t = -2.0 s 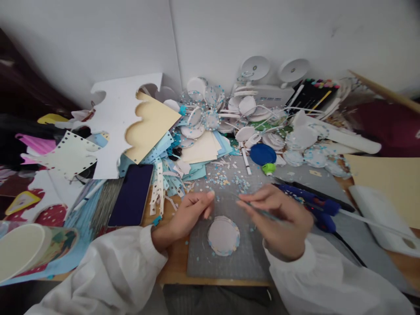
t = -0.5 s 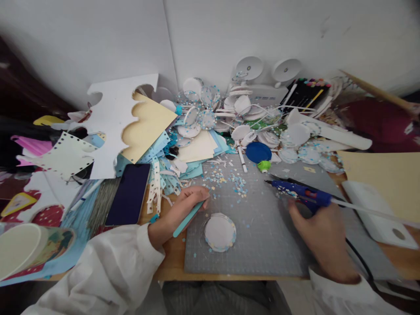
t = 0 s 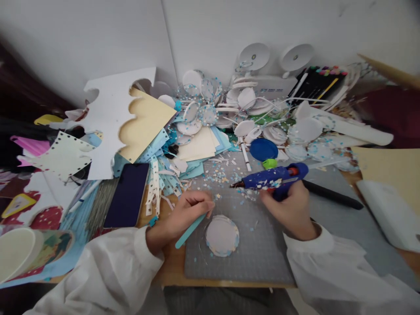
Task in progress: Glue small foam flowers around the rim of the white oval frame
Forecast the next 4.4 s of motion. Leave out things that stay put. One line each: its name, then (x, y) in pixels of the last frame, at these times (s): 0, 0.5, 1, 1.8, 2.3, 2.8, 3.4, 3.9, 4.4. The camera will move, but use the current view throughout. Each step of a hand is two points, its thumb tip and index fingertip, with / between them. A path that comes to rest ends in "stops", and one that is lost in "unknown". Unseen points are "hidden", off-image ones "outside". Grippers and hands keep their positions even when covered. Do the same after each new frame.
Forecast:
teal tweezers: (191, 230) (193, 232) (194, 233) (194, 233) (195, 233) (198, 232) (206, 230) (273, 185) (277, 187)
blue hot glue gun: (276, 179) (270, 188) (266, 188) (291, 182) (314, 191) (315, 195) stops
left hand: (215, 203)/(205, 220) (219, 207)/(207, 223) (219, 208)/(207, 224) (219, 208)/(208, 224) (217, 208)/(209, 223) (213, 202)/(210, 217) (209, 196)/(207, 208) (218, 204)/(214, 212) (225, 236)/(223, 218)
right hand: (263, 187)/(275, 189) (259, 196)/(269, 201) (258, 196)/(266, 198) (274, 187)/(283, 187) (303, 197)/(315, 191) (299, 241)/(301, 241) (209, 214)/(204, 213) (252, 188)/(255, 187) (258, 191)/(263, 190)

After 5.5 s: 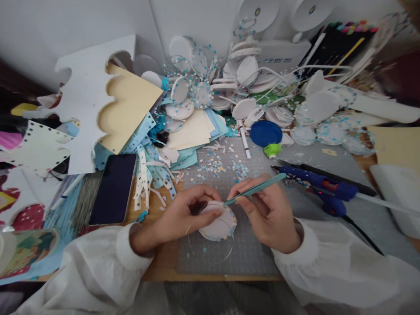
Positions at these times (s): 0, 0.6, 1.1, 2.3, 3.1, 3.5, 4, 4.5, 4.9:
teal tweezers: (257, 188) (257, 192) (261, 189) (274, 165) (251, 186) (260, 185) (250, 189) stops
white oval frame: (218, 221) (217, 225) (217, 224) (216, 219) (222, 236) stops
left hand: (222, 212)/(220, 204) (223, 211)/(219, 207) (221, 209)/(217, 205) (219, 203)/(213, 195) (221, 225)/(229, 220) (212, 197)/(216, 195) (211, 195)/(213, 197) (209, 193)/(211, 193) (211, 195)/(211, 196)
right hand: (239, 197)/(240, 194) (238, 202)/(239, 197) (242, 198)/(245, 192) (260, 168)/(261, 166) (231, 184)/(234, 186) (238, 186)/(250, 186) (236, 192)/(249, 190) stops

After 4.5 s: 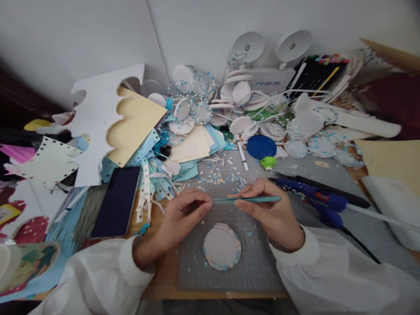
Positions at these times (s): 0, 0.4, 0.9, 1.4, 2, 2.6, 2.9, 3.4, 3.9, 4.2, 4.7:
teal tweezers: (249, 199) (249, 202) (249, 204) (246, 199) (245, 199) (260, 192) (230, 229) (204, 234) (182, 230) (185, 234) (187, 239)
blue hot glue gun: (318, 197) (318, 197) (318, 197) (318, 197) (318, 197) (318, 197) (318, 197) (318, 197) (318, 197) (316, 196) (313, 166)
left hand: (210, 204)/(212, 205) (212, 206)/(212, 208) (213, 211)/(213, 212) (213, 208)/(212, 212) (212, 208)/(211, 212) (211, 201)/(212, 214) (207, 204)/(198, 232) (201, 198)/(196, 216) (199, 195)/(193, 217) (204, 201)/(196, 221) (206, 204)/(197, 224)
right hand: (236, 204)/(246, 201) (235, 205)/(247, 202) (234, 206)/(245, 205) (236, 200)/(246, 200) (236, 200)/(245, 199) (245, 193)/(257, 197) (222, 221)/(216, 232) (223, 240)/(207, 235) (334, 239)/(350, 229) (309, 215)/(315, 206) (281, 177)/(301, 183)

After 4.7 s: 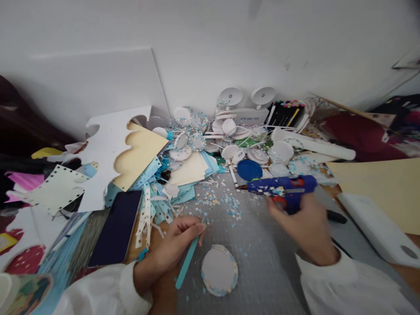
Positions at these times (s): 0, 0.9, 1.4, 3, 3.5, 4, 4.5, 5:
teal tweezers: (188, 260) (195, 263) (195, 263) (194, 266) (193, 264) (196, 267) (213, 255) (255, 205)
blue hot glue gun: (282, 186) (250, 208) (250, 208) (307, 219) stops
left hand: (205, 223)/(197, 245) (214, 234)/(203, 256) (215, 235)/(203, 255) (211, 233)/(203, 253) (209, 231)/(202, 251) (210, 231)/(205, 252) (206, 220)/(195, 244) (216, 247)/(217, 241)
right hand: (267, 197)/(285, 202) (253, 217)/(258, 217) (254, 217)/(258, 217) (319, 273)/(327, 273) unknown

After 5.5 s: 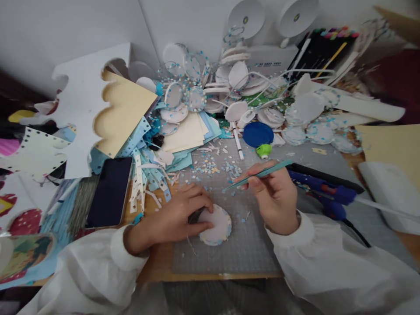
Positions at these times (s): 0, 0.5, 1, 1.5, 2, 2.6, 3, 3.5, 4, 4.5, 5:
teal tweezers: (264, 172) (263, 173) (259, 182) (254, 191) (250, 192) (247, 196) (243, 192) (244, 194) (247, 190) (250, 190) (262, 170)
white oval frame: (214, 225) (216, 225) (214, 212) (214, 216) (213, 216) (211, 221) (210, 222) (211, 222) (211, 225) (212, 224) (218, 218)
left hand: (214, 227)/(212, 212) (216, 230)/(215, 206) (214, 214)/(213, 215) (215, 217)/(212, 219) (215, 213)/(209, 221) (214, 211)/(199, 224) (214, 212)/(201, 225) (214, 212)/(205, 225) (214, 213)/(206, 226) (213, 208)/(204, 225) (214, 214)/(218, 197)
right hand: (249, 176)/(251, 175) (252, 174)/(253, 174) (248, 183)/(249, 183) (239, 195)/(240, 194) (236, 197)/(235, 195) (234, 201)/(232, 199) (232, 199)/(231, 196) (231, 199)/(230, 197) (235, 196)/(234, 194) (235, 196)/(233, 195) (252, 172)/(254, 167)

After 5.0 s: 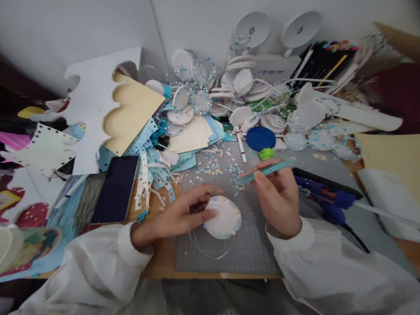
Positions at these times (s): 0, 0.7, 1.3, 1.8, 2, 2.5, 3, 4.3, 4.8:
teal tweezers: (266, 171) (253, 180) (257, 180) (248, 191) (247, 192) (249, 191) (251, 186) (208, 241) (193, 226)
white oval frame: (222, 217) (215, 218) (218, 228) stops
left hand: (218, 213)/(222, 197) (215, 202)/(226, 197) (208, 191)/(207, 181) (212, 195)/(212, 193) (211, 195)/(213, 197) (212, 195)/(215, 198) (212, 194)/(213, 196) (210, 208)/(210, 223) (203, 193)/(202, 211)
right hand: (255, 174)/(258, 169) (239, 176)/(242, 178) (242, 177)/(249, 181) (239, 192)/(248, 194) (238, 193)/(248, 195) (239, 191)/(248, 192) (243, 184)/(253, 187) (248, 236)/(232, 230) (299, 239)/(288, 232)

